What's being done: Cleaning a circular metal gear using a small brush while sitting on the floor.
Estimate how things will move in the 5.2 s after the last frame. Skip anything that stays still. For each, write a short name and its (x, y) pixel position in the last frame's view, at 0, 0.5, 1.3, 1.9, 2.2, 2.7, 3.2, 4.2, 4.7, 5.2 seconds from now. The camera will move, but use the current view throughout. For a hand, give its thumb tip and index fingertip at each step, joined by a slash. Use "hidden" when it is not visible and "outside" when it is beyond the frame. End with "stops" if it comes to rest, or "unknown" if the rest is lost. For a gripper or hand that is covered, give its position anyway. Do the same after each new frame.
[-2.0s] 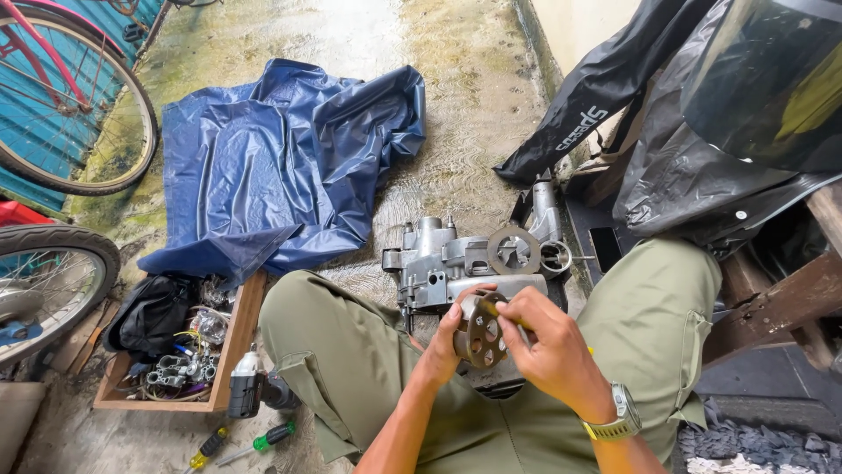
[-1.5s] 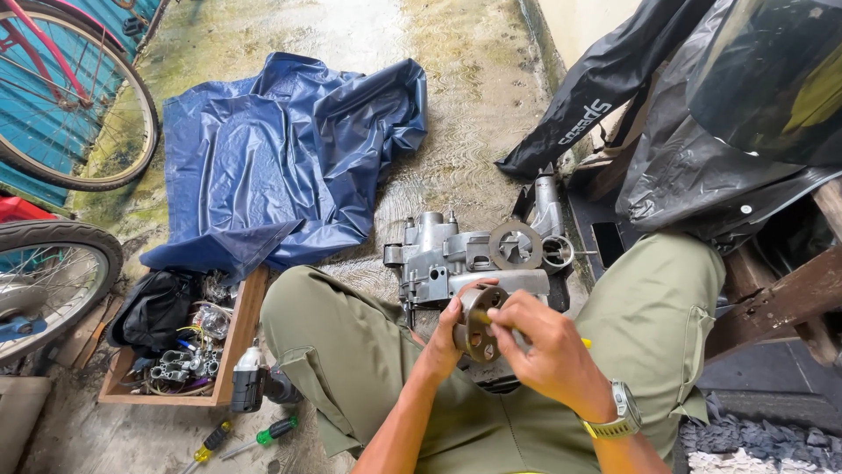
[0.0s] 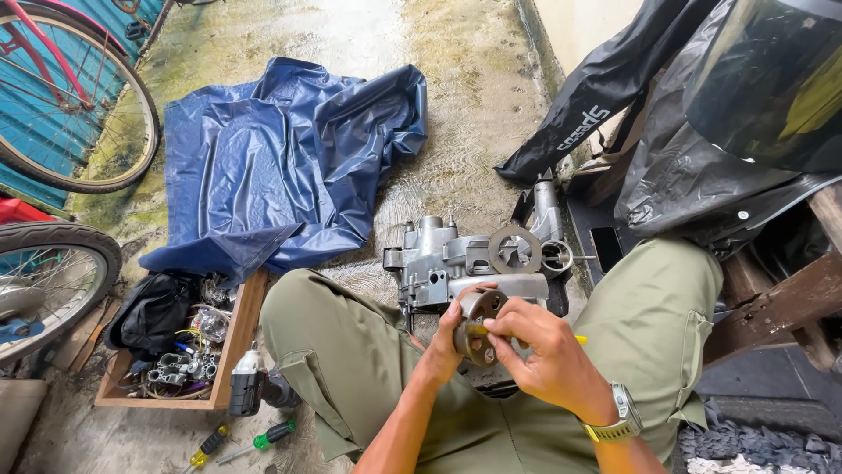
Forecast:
round metal gear with holes: (482, 328) (480, 327) (481, 326) (482, 326) (481, 326) (477, 324) (479, 325) (472, 321) (471, 321) (464, 321)
small yellow-handled wire brush: (526, 334) (525, 339) (524, 340) (524, 343) (524, 342) (524, 348) (524, 347) (531, 348) (531, 349) (540, 345)
left hand: (455, 305)/(493, 287) (453, 303)/(493, 286) (452, 301)/(495, 286) (454, 303)/(497, 286) (451, 301)/(494, 285) (443, 296)/(492, 286) (443, 297)/(492, 284) (432, 294)/(484, 282) (431, 296)/(482, 280) (422, 296)/(477, 274)
right hand: (494, 343)/(493, 335) (493, 348)/(491, 337) (488, 352)/(485, 343) (487, 353)/(484, 344) (487, 353)/(484, 344) (493, 363)/(488, 354) (490, 361)/(486, 351) (500, 361)/(496, 351) (497, 362)/(493, 351) (506, 356)/(503, 345)

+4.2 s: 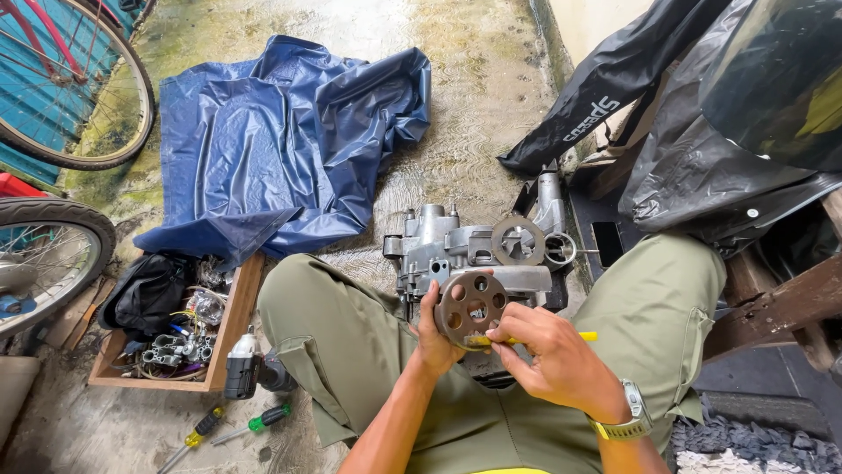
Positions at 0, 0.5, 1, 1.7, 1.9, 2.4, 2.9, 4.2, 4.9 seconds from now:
small yellow-handled wire brush: (531, 338) (532, 339) (541, 336) (548, 337) (557, 328) (560, 325) (558, 329) (569, 333) (564, 331)
left hand: (433, 282)/(485, 272) (431, 285)/(483, 269) (422, 284)/(478, 263) (419, 282)/(475, 259) (420, 284)/(474, 258) (416, 283)/(478, 260) (418, 282)/(479, 259) (423, 287)/(489, 266) (422, 279)/(489, 260)
right hand: (500, 351)/(496, 341) (497, 352)/(494, 341) (506, 346)/(504, 335) (517, 349)/(511, 339) (522, 334)/(520, 325) (524, 329)/(521, 318) (523, 333)/(519, 321) (531, 332)/(529, 334) (531, 332)/(530, 333)

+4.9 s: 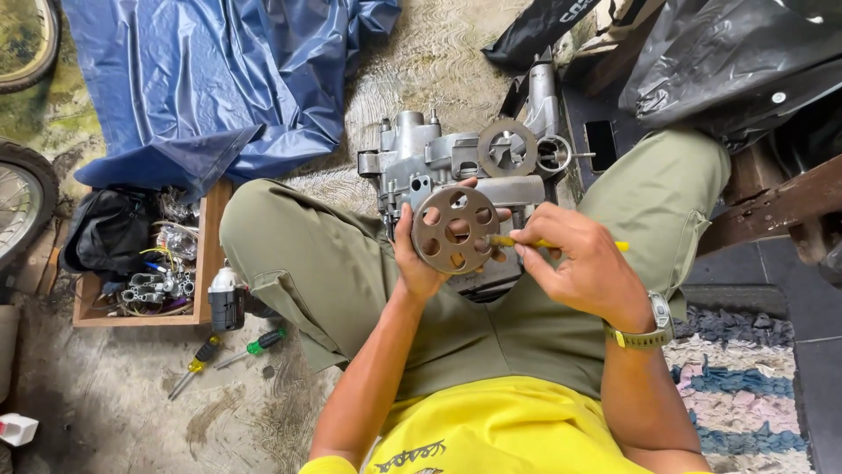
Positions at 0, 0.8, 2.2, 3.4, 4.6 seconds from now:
round metal gear with holes: (457, 230) (458, 229) (466, 238) (436, 230) (446, 228)
small yellow-handled wire brush: (558, 244) (563, 240) (565, 238) (525, 252) (533, 239)
left hand: (399, 198)/(474, 171) (399, 200)/(476, 170) (406, 209)/(484, 180) (375, 208)/(453, 172) (387, 206)/(463, 173)
right hand: (521, 247)/(520, 249) (526, 239)/(523, 242) (526, 232)/(524, 235) (497, 237)/(497, 237) (507, 232)/(513, 234)

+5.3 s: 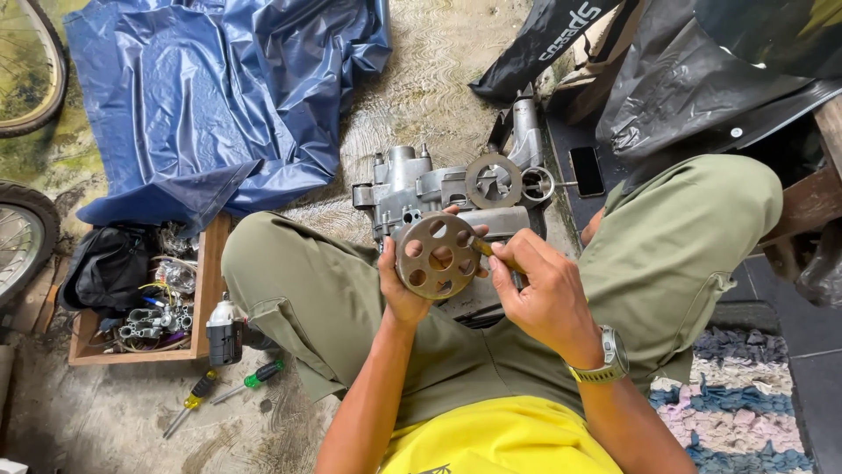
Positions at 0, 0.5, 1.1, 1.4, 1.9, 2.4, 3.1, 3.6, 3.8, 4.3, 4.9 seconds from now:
round metal gear with holes: (438, 255) (450, 269) (454, 264) (448, 264) (454, 264) (455, 262) (450, 266) (447, 260) (445, 258) (432, 253) (429, 243)
small yellow-handled wire brush: (520, 269) (529, 260) (532, 261) (531, 255) (511, 269) (534, 261) (543, 254) (539, 255) (539, 257) (535, 254) (530, 262)
left hand: (380, 234)/(454, 202) (392, 223)/(445, 238) (402, 253)/(462, 206) (392, 251)/(454, 210) (407, 255)/(465, 209) (411, 259)/(465, 211) (397, 256)/(452, 209) (389, 242)/(441, 205) (386, 238)/(445, 199) (370, 235)/(424, 194) (369, 235)/(415, 188)
right hand: (491, 254)/(494, 260) (499, 244)/(500, 252) (493, 245)/(494, 255) (499, 238)/(496, 245) (467, 255)/(469, 263) (489, 243)/(492, 252) (506, 234)/(505, 239) (499, 238)/(496, 235) (502, 246)/(499, 252) (497, 246)/(496, 258) (498, 258)/(491, 253)

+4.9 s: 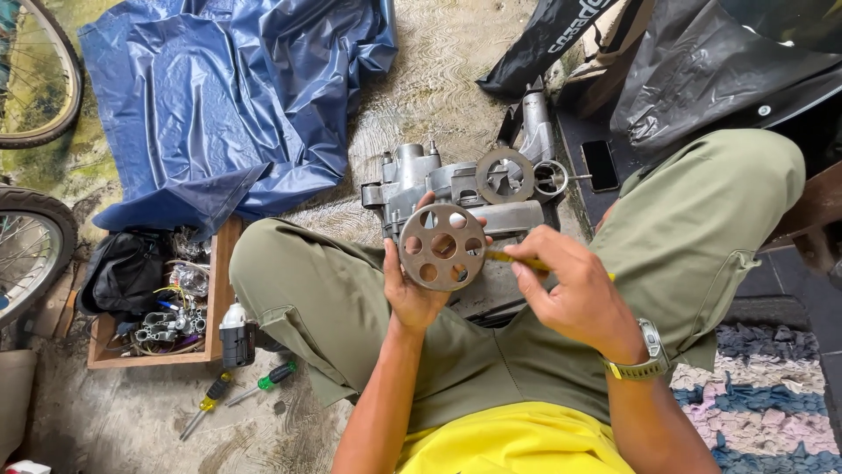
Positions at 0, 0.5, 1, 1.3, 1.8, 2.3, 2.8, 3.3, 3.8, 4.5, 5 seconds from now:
round metal gear with holes: (442, 248) (443, 251) (443, 256) (446, 259) (444, 258) (485, 248) (558, 234) (527, 244) (535, 203) (521, 235) (467, 241)
small yellow-handled wire brush: (547, 266) (552, 263) (570, 254) (577, 248) (557, 252) (527, 252) (589, 250) (561, 244) (537, 239) (571, 252) (539, 243)
left hand: (381, 241)/(426, 192) (371, 246)/(429, 195) (375, 254)/(428, 198) (378, 256)/(430, 201) (375, 255)/(429, 199) (424, 247)/(469, 205) (589, 394)/(475, 98) (549, 310)/(472, 93) (502, 274)/(480, 154) (458, 238)/(484, 193) (408, 226)/(463, 187)
right hand: (514, 262)/(507, 257) (516, 262)/(508, 271) (533, 249)/(526, 253) (535, 247)/(529, 251) (526, 249)/(512, 245) (472, 302)/(507, 198) (543, 298)/(578, 182) (547, 293)/(581, 184) (547, 324)/(583, 219) (501, 296)/(549, 174) (491, 280)/(530, 181)

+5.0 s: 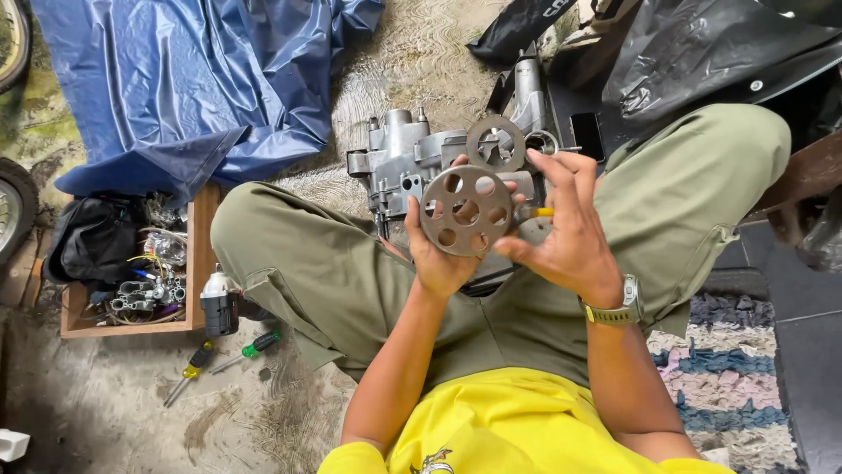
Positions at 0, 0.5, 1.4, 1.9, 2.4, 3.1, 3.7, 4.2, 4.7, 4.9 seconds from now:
round metal gear with holes: (466, 211) (471, 198) (457, 88) (447, 47) (443, 64) (449, 74) (453, 97) (445, 90) (451, 99) (448, 90)
small yellow-handled wire brush: (541, 212) (554, 184) outside outside outside (507, 4) (501, 14) (513, 21) stops
left hand: (405, 194)/(462, 155) (407, 178)/(466, 138) (403, 41)/(472, 37) (399, 8)/(459, 2) (400, 29)/(455, 25) (408, 43)/(460, 43) (414, 64)/(461, 72) (406, 57)/(457, 58) (409, 66)/(458, 76) (409, 59)/(460, 61)
right hand: (491, 249)/(533, 147) (531, 185)/(533, 166) (514, 28)/(513, 19) outside (485, 4)/outside (480, 36)/(473, 25) (470, 37)/(466, 27) (482, 46)/(483, 37) (477, 37)/(473, 28) (479, 39)/(479, 27)

